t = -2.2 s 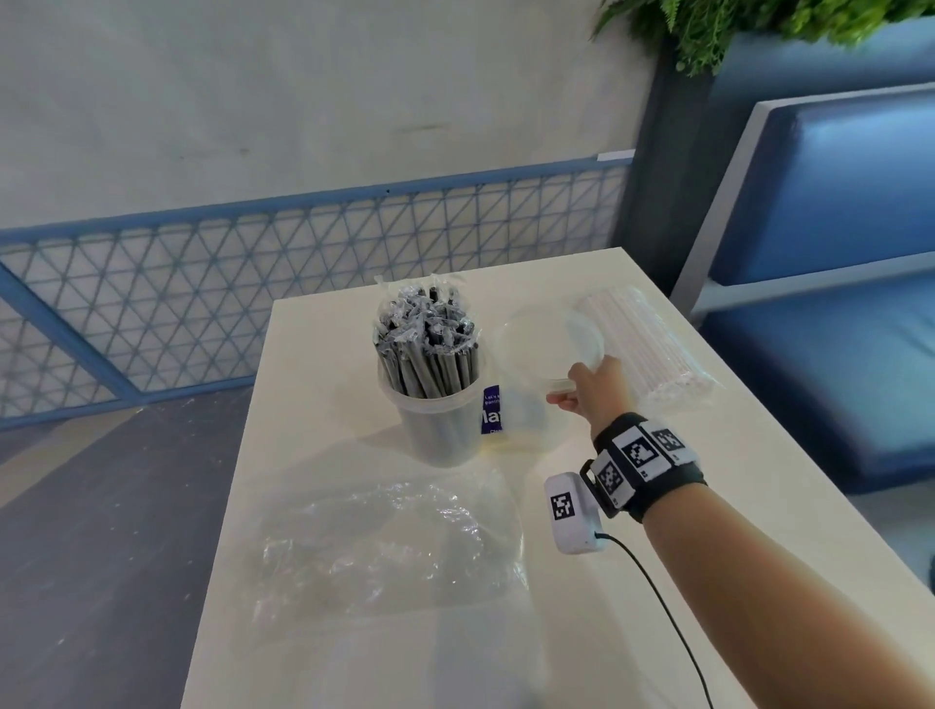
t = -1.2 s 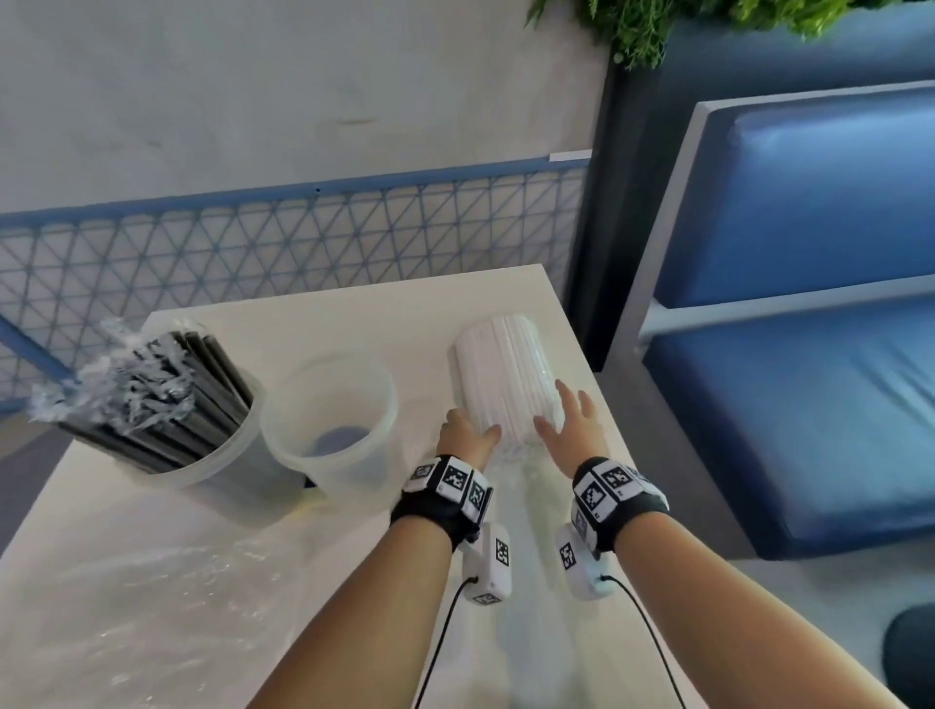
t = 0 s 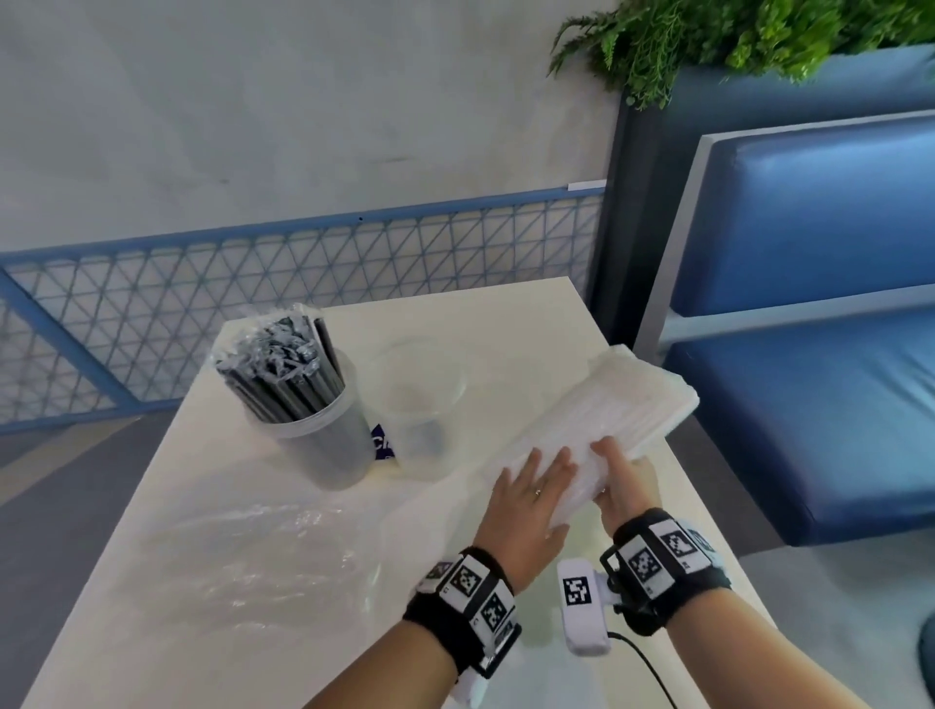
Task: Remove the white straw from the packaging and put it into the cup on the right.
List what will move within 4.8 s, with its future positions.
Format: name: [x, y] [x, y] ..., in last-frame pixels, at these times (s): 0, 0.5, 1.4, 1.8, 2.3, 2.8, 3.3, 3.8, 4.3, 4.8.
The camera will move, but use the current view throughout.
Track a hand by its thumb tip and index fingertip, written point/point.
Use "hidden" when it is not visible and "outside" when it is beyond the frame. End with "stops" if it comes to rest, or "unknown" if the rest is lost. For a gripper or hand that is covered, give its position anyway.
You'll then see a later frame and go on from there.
clear plastic pack of white straws: [596, 431] [526, 502] [343, 524] [322, 520] [282, 476] [279, 493] [286, 488] [301, 497] [294, 485] [292, 489]
left hand: [564, 518]/[571, 451] [520, 514]/[492, 454] [344, 543]/[305, 492] [330, 535]/[288, 478] [298, 505]/[246, 455] [293, 537]/[245, 470] [302, 515]/[278, 447] [313, 519]/[288, 441] [297, 498]/[269, 447] [302, 495]/[274, 454]
right hand: [589, 446]/[586, 440] [554, 483]/[537, 476] [385, 433]/[382, 436] [334, 427]/[325, 445] [290, 359]/[264, 366] [273, 445]/[241, 405] [257, 463]/[237, 416] [265, 440]/[245, 443] [239, 367]/[227, 353] [226, 425]/[277, 351]

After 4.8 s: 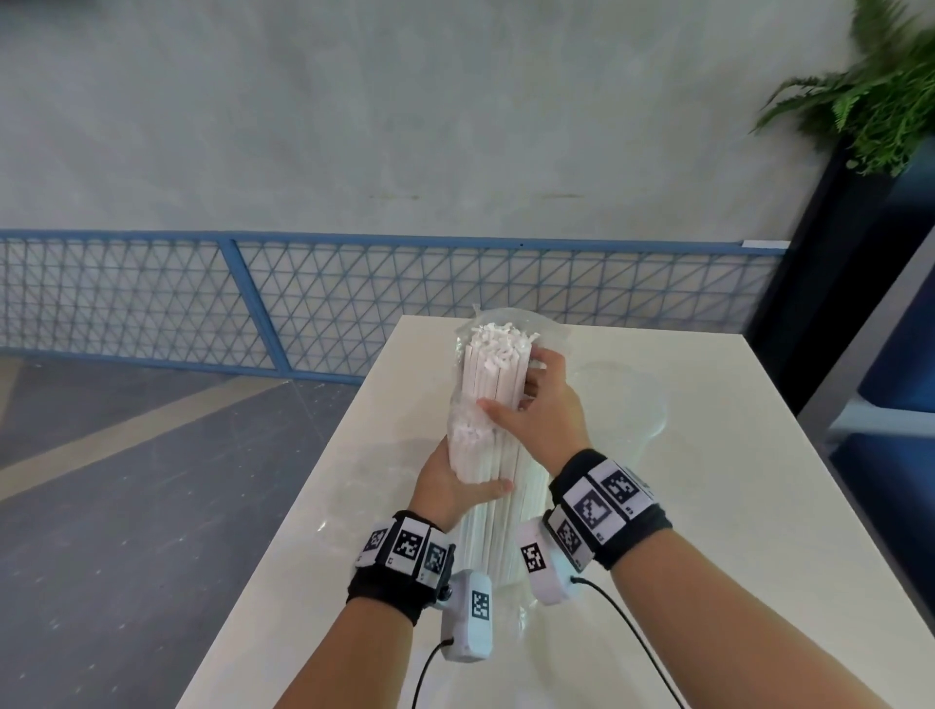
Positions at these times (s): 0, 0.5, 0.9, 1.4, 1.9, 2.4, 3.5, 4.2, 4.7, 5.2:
clear plastic pack of white straws: [494, 475] [489, 477] [494, 471] [492, 472] [494, 467] [493, 465] [496, 471] [508, 468] [513, 466] [512, 482]
bunch of white wrapped straws: [494, 402] [495, 404] [517, 361] [526, 354] [539, 340] [540, 330] [691, 300] [698, 296] [669, 353] [641, 407]
left hand: [513, 482]/[483, 439] [514, 468]/[479, 414] [512, 463]/[486, 417] [515, 458]/[488, 417] [516, 455]/[490, 415] [513, 453]/[490, 413] [493, 447]/[476, 426] [509, 442]/[488, 419] [513, 447]/[493, 423] [518, 467]/[493, 431]
right hand: [478, 403]/[521, 350] [473, 391]/[492, 367] [501, 324]/[509, 309] [492, 356]/[513, 341] [504, 353]/[515, 340] [500, 342]/[517, 334] [635, 292]/[638, 298] [656, 303]/[676, 298] [606, 339]/[625, 323] [497, 440]/[496, 402]

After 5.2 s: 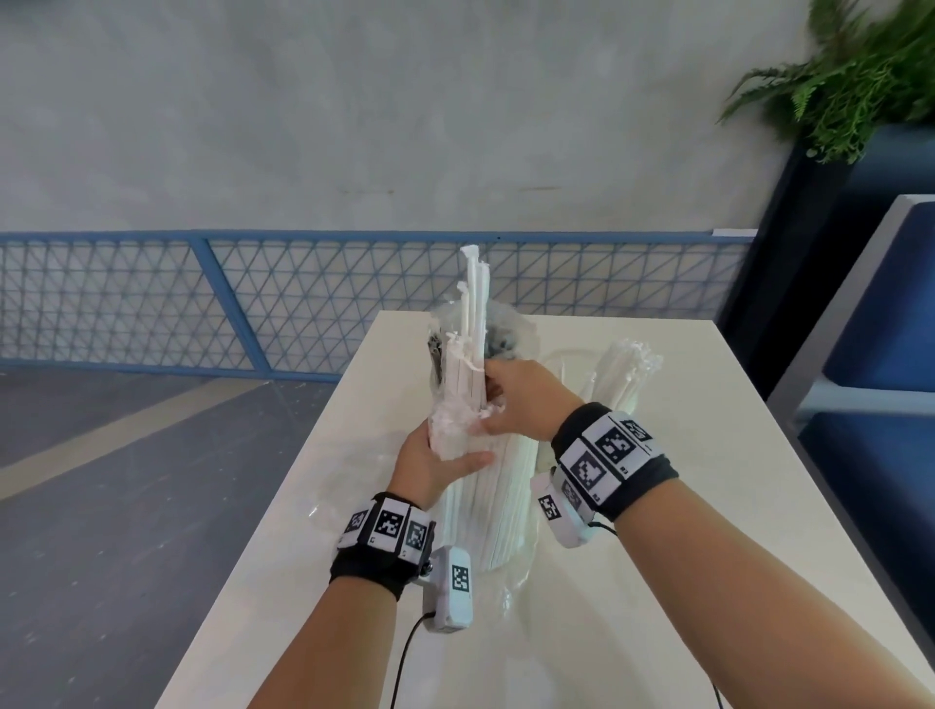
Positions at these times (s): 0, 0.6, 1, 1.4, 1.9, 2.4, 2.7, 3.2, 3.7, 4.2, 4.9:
clear plastic pack of white straws: [485, 468] [480, 454] [479, 457] [468, 449] [467, 446] [467, 446] [471, 448] [469, 450] [465, 451] [468, 458] [465, 460]
left hand: [492, 453]/[467, 419] [493, 458]/[460, 403] [489, 447]/[464, 408] [472, 446]/[451, 401] [470, 440]/[450, 401] [471, 440]/[451, 400] [480, 444]/[455, 401] [479, 448]/[458, 395] [477, 453]/[455, 402] [479, 462]/[462, 401] [489, 453]/[461, 397]
right hand: [469, 427]/[468, 390] [502, 421]/[498, 379] [495, 409]/[511, 366] [510, 404]/[485, 371] [517, 386]/[505, 395] [509, 420]/[502, 413] [506, 389]/[504, 378] [479, 424]/[495, 362] [477, 421]/[473, 385] [470, 431]/[485, 397] [473, 402]/[491, 383]

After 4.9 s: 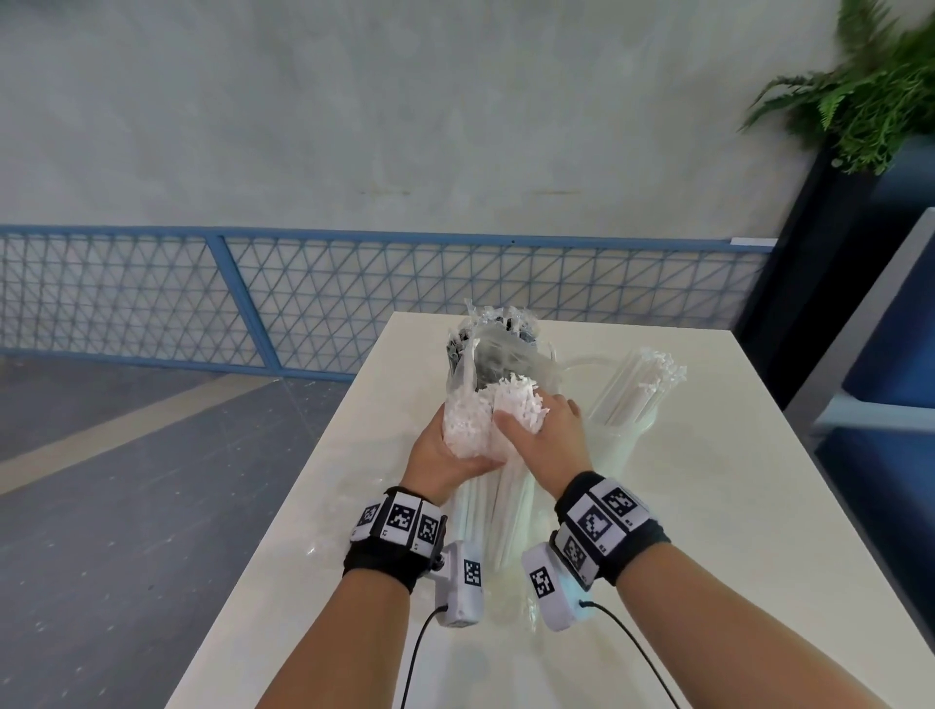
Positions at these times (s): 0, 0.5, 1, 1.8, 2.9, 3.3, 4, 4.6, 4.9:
clear plastic pack of white straws: [484, 468] [488, 461] [492, 460] [493, 458] [508, 459] [508, 460] [509, 459] [507, 467] [507, 469]
bunch of white wrapped straws: [514, 446] [544, 389] [568, 360] [649, 342] [608, 390] [598, 387] [600, 380] stops
left hand: [508, 462]/[480, 404] [509, 454]/[479, 410] [512, 454]/[483, 407] [497, 440]/[468, 405] [508, 447]/[489, 407] [507, 449]/[490, 408] [508, 450]/[493, 409] [519, 458]/[495, 411] [512, 464]/[491, 408]
right hand: [494, 409]/[511, 390] [540, 323]/[550, 317] [540, 338]/[555, 333] [666, 298]/[665, 308] [592, 351]/[649, 301] [576, 377]/[631, 333] [574, 353]/[568, 346] [511, 444]/[514, 381] [515, 433]/[520, 394]

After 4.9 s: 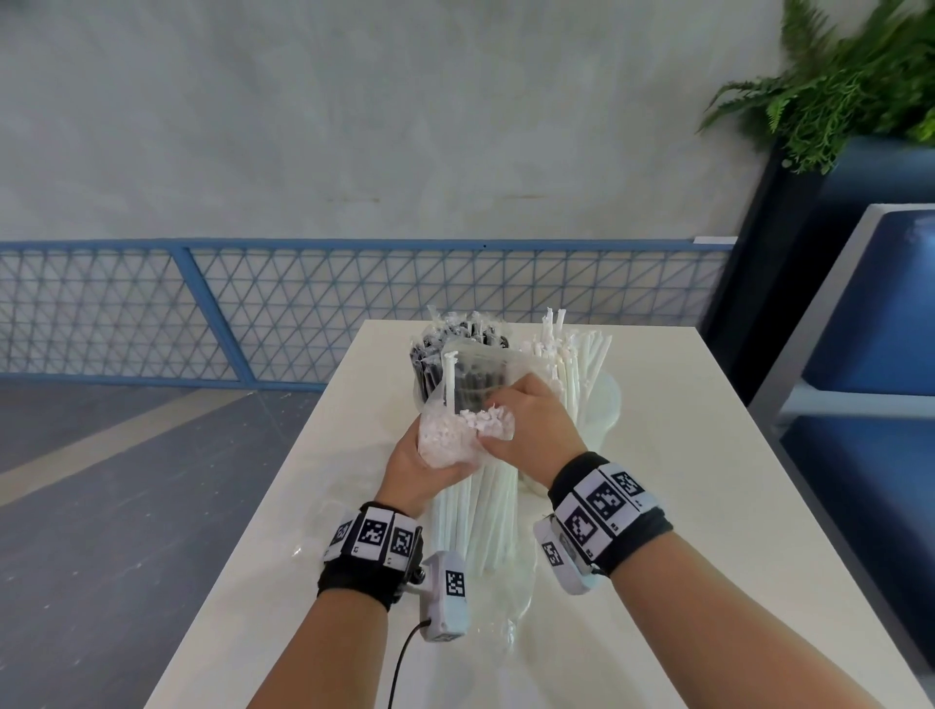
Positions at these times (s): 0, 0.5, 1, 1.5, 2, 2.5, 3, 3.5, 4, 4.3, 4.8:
bunch of white wrapped straws: hidden hidden [506, 442] [529, 394] [536, 389] [575, 348] [635, 338] [606, 330] [573, 381] [583, 384] [583, 384]
left hand: [477, 469]/[456, 413] [490, 471]/[460, 404] [484, 464]/[456, 407] [480, 455]/[450, 414] [484, 447]/[449, 404] [472, 445]/[449, 415] [467, 442]/[447, 414] [478, 439]/[457, 411] [484, 441]/[463, 413] [484, 445]/[464, 413] [484, 453]/[464, 413]
right hand: [478, 437]/[483, 398] [475, 449]/[485, 402] [480, 399]/[495, 390] [530, 327]/[533, 333] [507, 375]/[517, 365] [559, 314]/[567, 319] [617, 311]/[612, 323] [576, 327]/[596, 320] [562, 356]/[564, 334] [566, 355]/[579, 327] [511, 436]/[505, 398]

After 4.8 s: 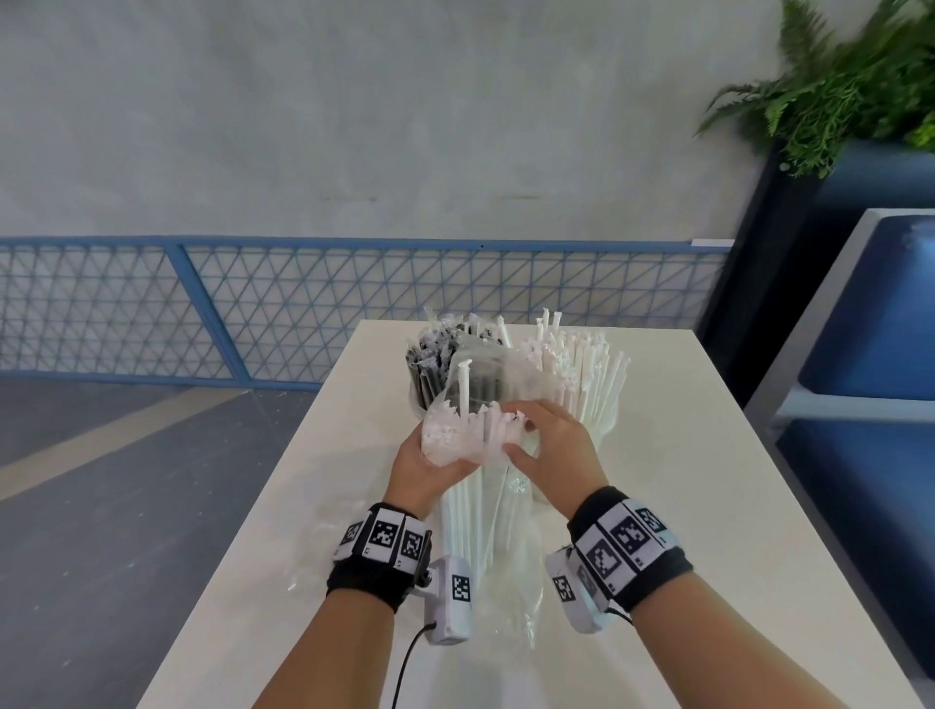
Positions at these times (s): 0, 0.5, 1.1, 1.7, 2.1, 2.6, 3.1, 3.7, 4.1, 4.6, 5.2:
clear plastic pack of white straws: [476, 477] [480, 489] [475, 490] [477, 487] [478, 479] [486, 498] [489, 492] [480, 482] [469, 468] stops
bunch of white wrapped straws: hidden hidden [499, 453] [496, 457] [497, 457] [547, 386] [595, 344] [636, 339] [693, 284] [576, 332] [596, 330]
left hand: [480, 457]/[460, 417] [491, 479]/[462, 418] [482, 477]/[473, 437] [488, 459]/[472, 414] [496, 482]/[480, 433] [503, 482]/[490, 436] [486, 469]/[481, 437] [477, 454]/[463, 432] [462, 433]/[442, 427] [469, 441]/[458, 431] [471, 442]/[459, 431]
right hand: [507, 440]/[502, 402] [475, 460]/[478, 413] [479, 421]/[486, 403] [477, 443]/[479, 436] [475, 444]/[480, 446] [536, 340]/[534, 350] [590, 301]/[585, 312] [596, 321]/[589, 331] [649, 276]/[650, 279] [546, 340]/[545, 343] [558, 340]/[568, 337]

